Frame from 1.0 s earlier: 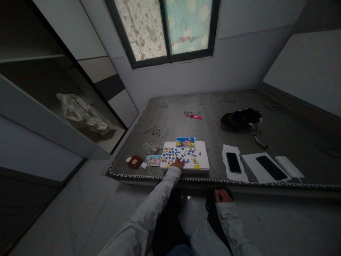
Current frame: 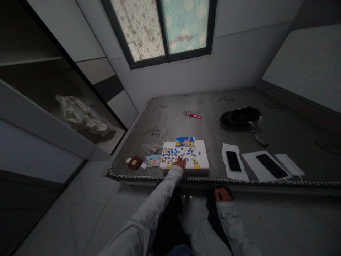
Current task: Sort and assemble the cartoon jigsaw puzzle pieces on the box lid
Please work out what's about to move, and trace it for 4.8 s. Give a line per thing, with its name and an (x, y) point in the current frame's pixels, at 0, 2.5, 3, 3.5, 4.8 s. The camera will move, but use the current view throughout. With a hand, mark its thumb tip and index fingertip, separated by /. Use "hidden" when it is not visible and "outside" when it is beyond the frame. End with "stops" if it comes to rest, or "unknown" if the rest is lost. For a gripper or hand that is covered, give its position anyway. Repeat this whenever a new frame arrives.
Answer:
left hand: (186, 167)/(183, 162) (189, 163)/(187, 157) (191, 163)/(189, 158) (193, 164)/(191, 158) (195, 171)/(194, 163)

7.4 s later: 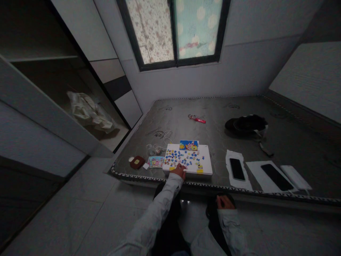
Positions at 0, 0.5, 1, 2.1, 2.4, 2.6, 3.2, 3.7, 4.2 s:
small jigsaw puzzle piece: hidden hidden hidden hidden hidden hidden (192, 166) (195, 174) (193, 179)
left hand: (185, 173)/(184, 168) (186, 161)/(183, 158) (187, 158)/(185, 157) (194, 163)/(192, 162) (194, 163)/(192, 162) (194, 163)/(192, 163) (192, 166)/(191, 165) (193, 177)/(193, 174) (191, 185)/(189, 180)
right hand: (217, 198)/(217, 201) (218, 197)/(218, 203) (218, 197)/(217, 202) (218, 197)/(217, 201) (218, 197)/(217, 202) (218, 197)/(217, 202) (218, 196)/(217, 202) (210, 193)/(209, 197) (196, 182)/(195, 176)

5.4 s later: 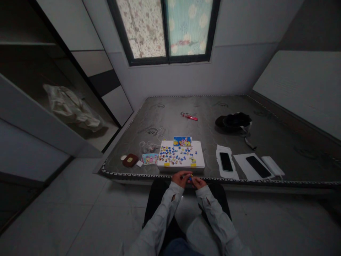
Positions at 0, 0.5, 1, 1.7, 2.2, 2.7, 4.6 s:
small jigsaw puzzle piece: (190, 179) (192, 177) (192, 169) hidden hidden hidden hidden
left hand: (189, 175)/(191, 173) (190, 175)/(191, 175) (189, 168)/(190, 167) (190, 153)/(189, 155) (191, 154)/(189, 155) unknown

